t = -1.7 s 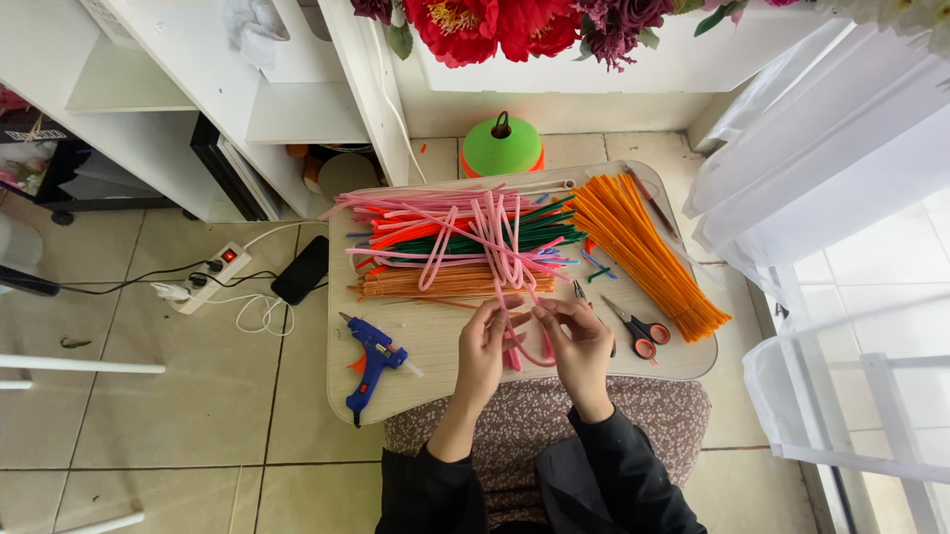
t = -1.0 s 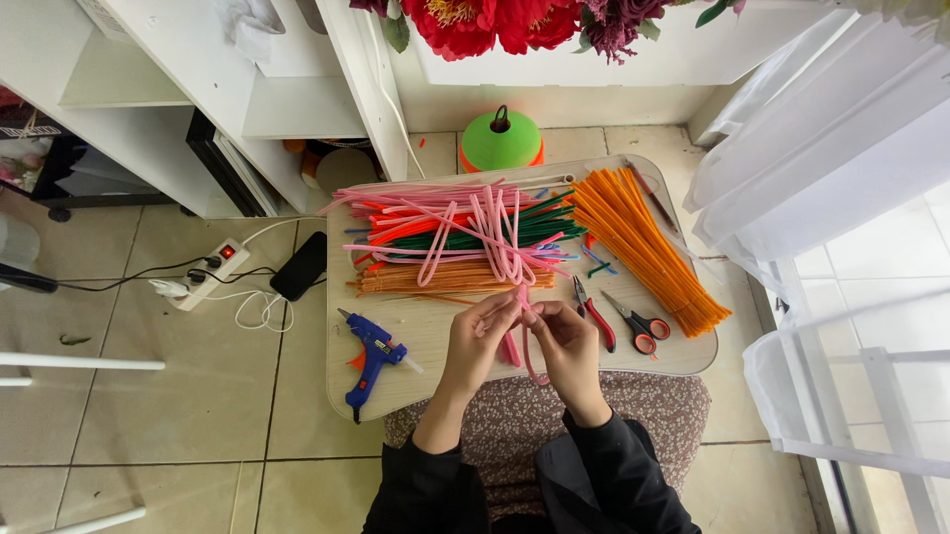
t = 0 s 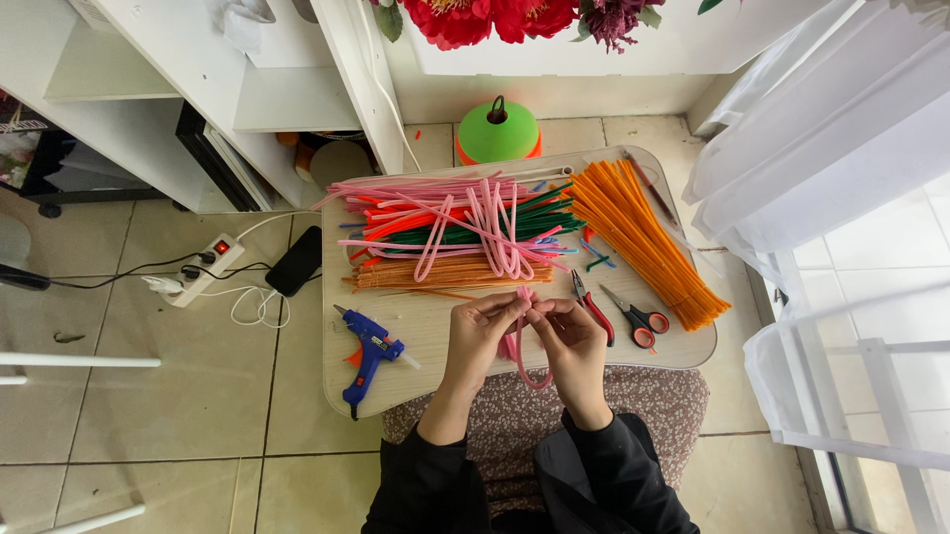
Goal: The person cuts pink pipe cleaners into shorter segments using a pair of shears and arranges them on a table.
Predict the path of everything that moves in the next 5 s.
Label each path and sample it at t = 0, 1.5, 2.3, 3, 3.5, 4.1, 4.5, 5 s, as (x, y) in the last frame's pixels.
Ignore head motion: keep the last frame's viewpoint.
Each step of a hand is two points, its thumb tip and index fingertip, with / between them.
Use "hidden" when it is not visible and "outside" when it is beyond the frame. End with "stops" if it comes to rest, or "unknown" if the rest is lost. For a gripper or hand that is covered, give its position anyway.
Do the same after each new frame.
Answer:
pink pipe cleaner: (530, 353) (536, 365) (535, 363) (535, 364) (537, 365) (536, 343) (536, 312) (538, 297)
left hand: (530, 297)/(533, 289) (533, 309)/(534, 305) (529, 309)/(530, 300) (531, 311)/(532, 302) (538, 311)/(539, 304) (541, 293)/(541, 294) (544, 274)/(539, 270) (546, 245)/(537, 244)
right hand: (528, 311)/(531, 309) (535, 340)/(538, 336) (539, 337)/(541, 339) (536, 342)/(540, 339) (535, 340)/(538, 338) (547, 313)/(513, 323) (543, 316)/(528, 325) (571, 351)/(548, 346)

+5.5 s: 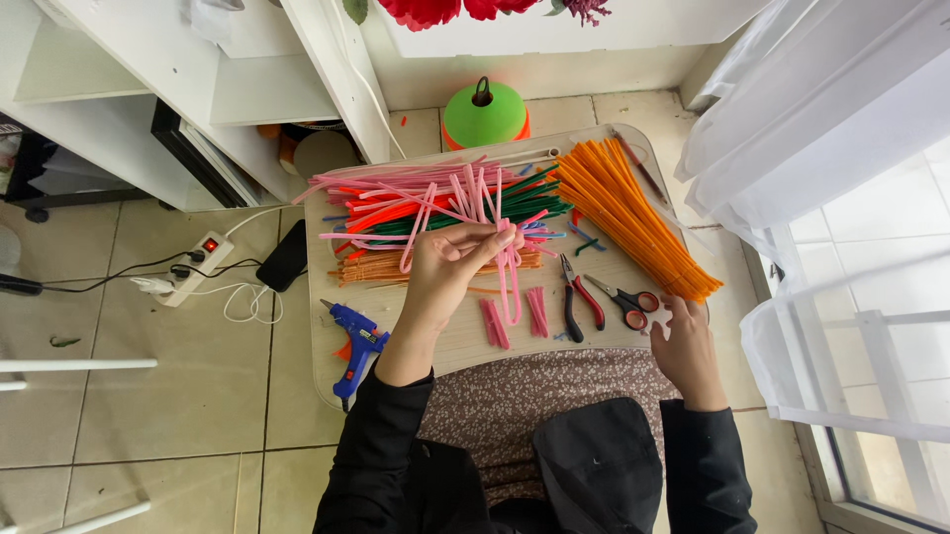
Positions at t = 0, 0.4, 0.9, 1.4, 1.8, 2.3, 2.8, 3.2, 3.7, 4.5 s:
red and black scissors: (626, 303) (622, 298) (612, 308) (551, 316) (582, 310) (610, 305) (630, 301) (632, 292) stops
pink pipe cleaner: (509, 276) (515, 272) (526, 254) (550, 256) (573, 283) (568, 298) (505, 285) (523, 336) (513, 330) (524, 348)
left hand: (522, 234)/(518, 228) (526, 231)/(521, 228) (543, 223)/(541, 214) (564, 231)/(565, 225) (593, 320)/(607, 323) (580, 334)/(589, 344) (465, 250)/(465, 240) (500, 277)/(505, 268) (523, 294)/(515, 280) (537, 301)/(536, 293)
right hand: (656, 324)/(663, 301) (630, 321)/(640, 307) (591, 340)/(598, 331) (536, 331)/(543, 338) (568, 319)/(563, 325) (557, 327)/(562, 330) (637, 307)/(644, 306) (570, 357)/(554, 362) (566, 297)/(573, 300) (536, 313)/(546, 307)

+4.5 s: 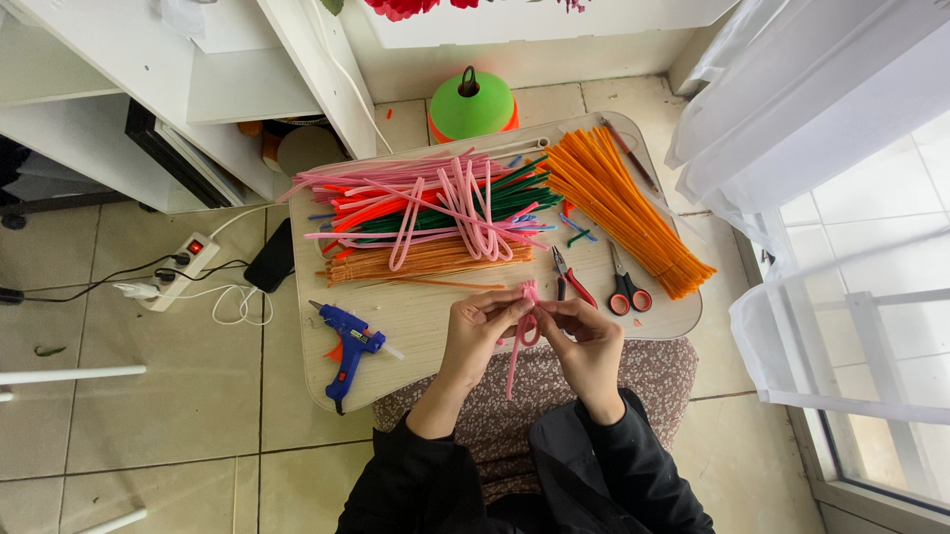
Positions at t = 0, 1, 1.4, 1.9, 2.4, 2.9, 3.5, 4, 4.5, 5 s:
pink pipe cleaner: (517, 349) (504, 350) (503, 342) (501, 335) (503, 335) (487, 330) (420, 349) (477, 350) (520, 334) (518, 336)
pink pipe cleaner segment: (528, 317) (526, 315) (519, 311) (520, 305) (511, 299) (494, 298) (436, 320) stops
left hand: (529, 300)/(528, 292) (529, 288)/(529, 285) (520, 283)/(516, 282) (508, 281)/(506, 279) (500, 278)/(498, 277) (479, 280)/(478, 277) (406, 310)/(403, 305) (443, 308)/(444, 301) (506, 315)/(505, 312) (517, 323)/(516, 315)
right hand: (528, 313)/(538, 307) (531, 307)/(525, 309) (509, 335)/(531, 289) (525, 316)/(526, 301) (515, 313)/(513, 307) (499, 314)/(498, 310) (448, 341)/(449, 333) (474, 382)/(476, 364) (541, 314)/(537, 307) (517, 333)/(520, 326)

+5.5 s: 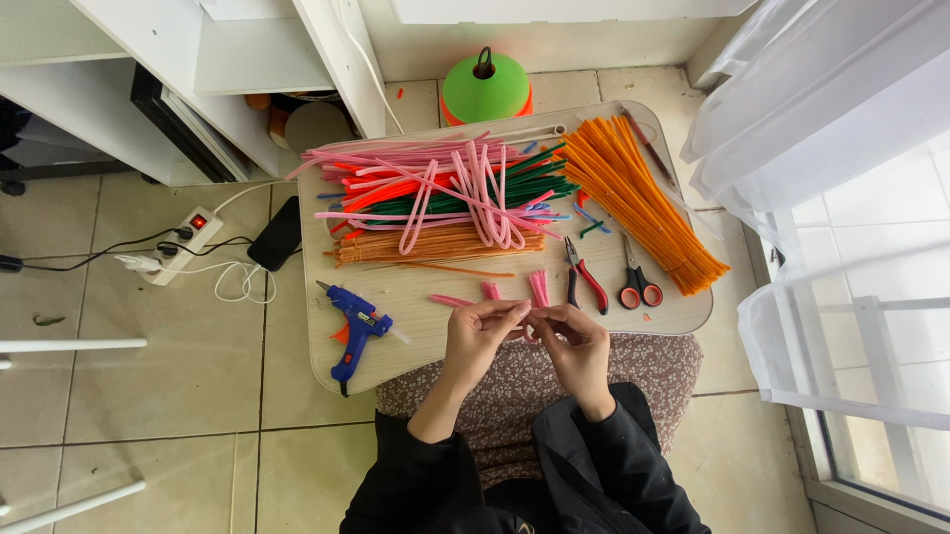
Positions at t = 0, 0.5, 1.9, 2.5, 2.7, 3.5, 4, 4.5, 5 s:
pink pipe cleaner: (528, 326) (530, 327) (479, 300) (444, 338) (451, 312) hidden hidden hidden hidden
pink pipe cleaner: (456, 193) (456, 193) (456, 193) (456, 193) (456, 193) (431, 171) (533, 309) (503, 337) (512, 341)
left hand: (534, 309)/(532, 303) (529, 300)/(528, 294) (459, 284)/(463, 280) (425, 333)/(424, 331) (398, 322)/(400, 310) (452, 299)/(444, 270) (402, 256)/(421, 235) (487, 281)/(514, 260) (503, 283)/(531, 279)
right hand: (527, 321)/(531, 313) (535, 310)/(516, 317) (502, 316)/(495, 313) (464, 344)/(463, 335) (464, 321)/(461, 315) (456, 194)/(456, 192) (578, 323)/(554, 311) (502, 311)/(505, 303) (505, 316)/(508, 305)

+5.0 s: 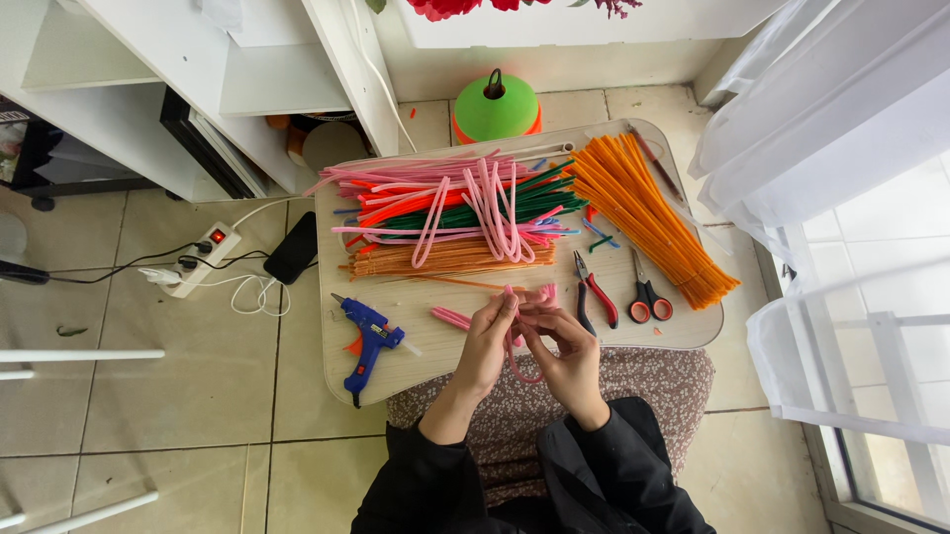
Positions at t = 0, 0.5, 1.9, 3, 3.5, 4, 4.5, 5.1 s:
red and black scissors: (646, 294) (648, 298) (598, 299) (639, 312) stops
pink pipe cleaner: (521, 353) (534, 320) (617, 323) (554, 318) (560, 322) (560, 356) (560, 361) (555, 326)
left hand: (512, 295)/(540, 292) (531, 265)/(556, 275) (638, 381)/(636, 390) (541, 260)/(564, 253) (545, 275)/(564, 262) (578, 302)/(581, 283) (570, 298)/(584, 284) (558, 291)/(572, 280)
right hand: (515, 328)/(517, 317) (638, 310)/(666, 317) (583, 314)/(587, 318) (649, 330)/(672, 309) (583, 349)/(578, 347) (569, 310)/(576, 302) (570, 311)/(565, 303) (557, 331)/(565, 313)

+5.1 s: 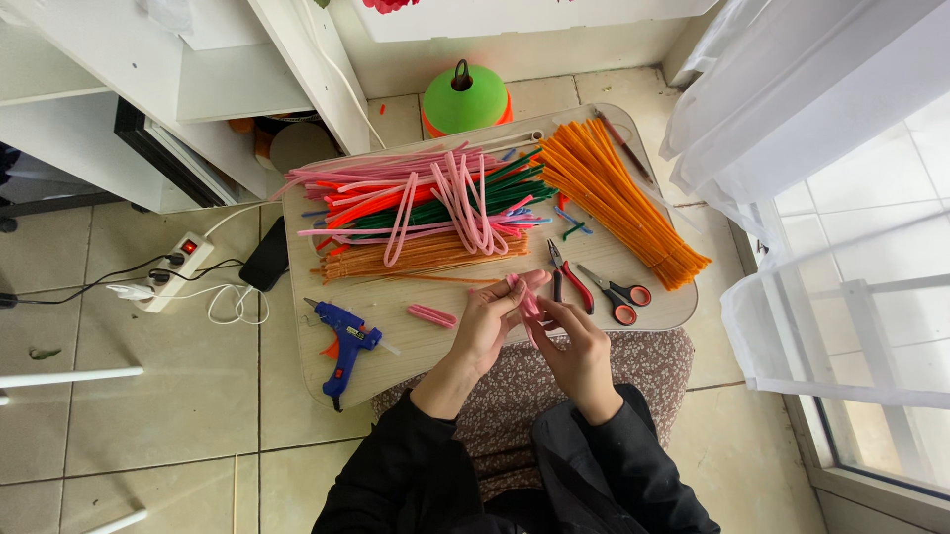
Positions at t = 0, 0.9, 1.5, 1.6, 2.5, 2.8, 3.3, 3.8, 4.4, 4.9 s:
pink pipe cleaner: (527, 314) (363, 361) (378, 360) (384, 361) (391, 361) (389, 362) (426, 362) (446, 358) (449, 368) (487, 334)
pink pipe cleaner segment: (525, 297) (419, 316) (430, 306) (432, 304) (433, 309) (429, 305) (436, 312) (436, 312) (436, 312) hidden
left hand: (528, 279)/(541, 267) (327, 358)/(328, 331) (355, 341)/(360, 319) (362, 342)/(368, 320) (367, 339)/(374, 319) (367, 339)/(373, 319) (384, 324)/(404, 300) (398, 318)/(406, 301) (403, 323)/(412, 307) (436, 310)/(446, 299)
right hand: (529, 320)/(535, 300) (431, 326)/(432, 318) (446, 320)/(442, 314) (448, 317)/(444, 309) (448, 317)/(452, 316) (445, 324)/(444, 321) (538, 300)/(535, 290) (488, 326)/(481, 309) (610, 285)/(601, 289) (615, 340)/(618, 329)

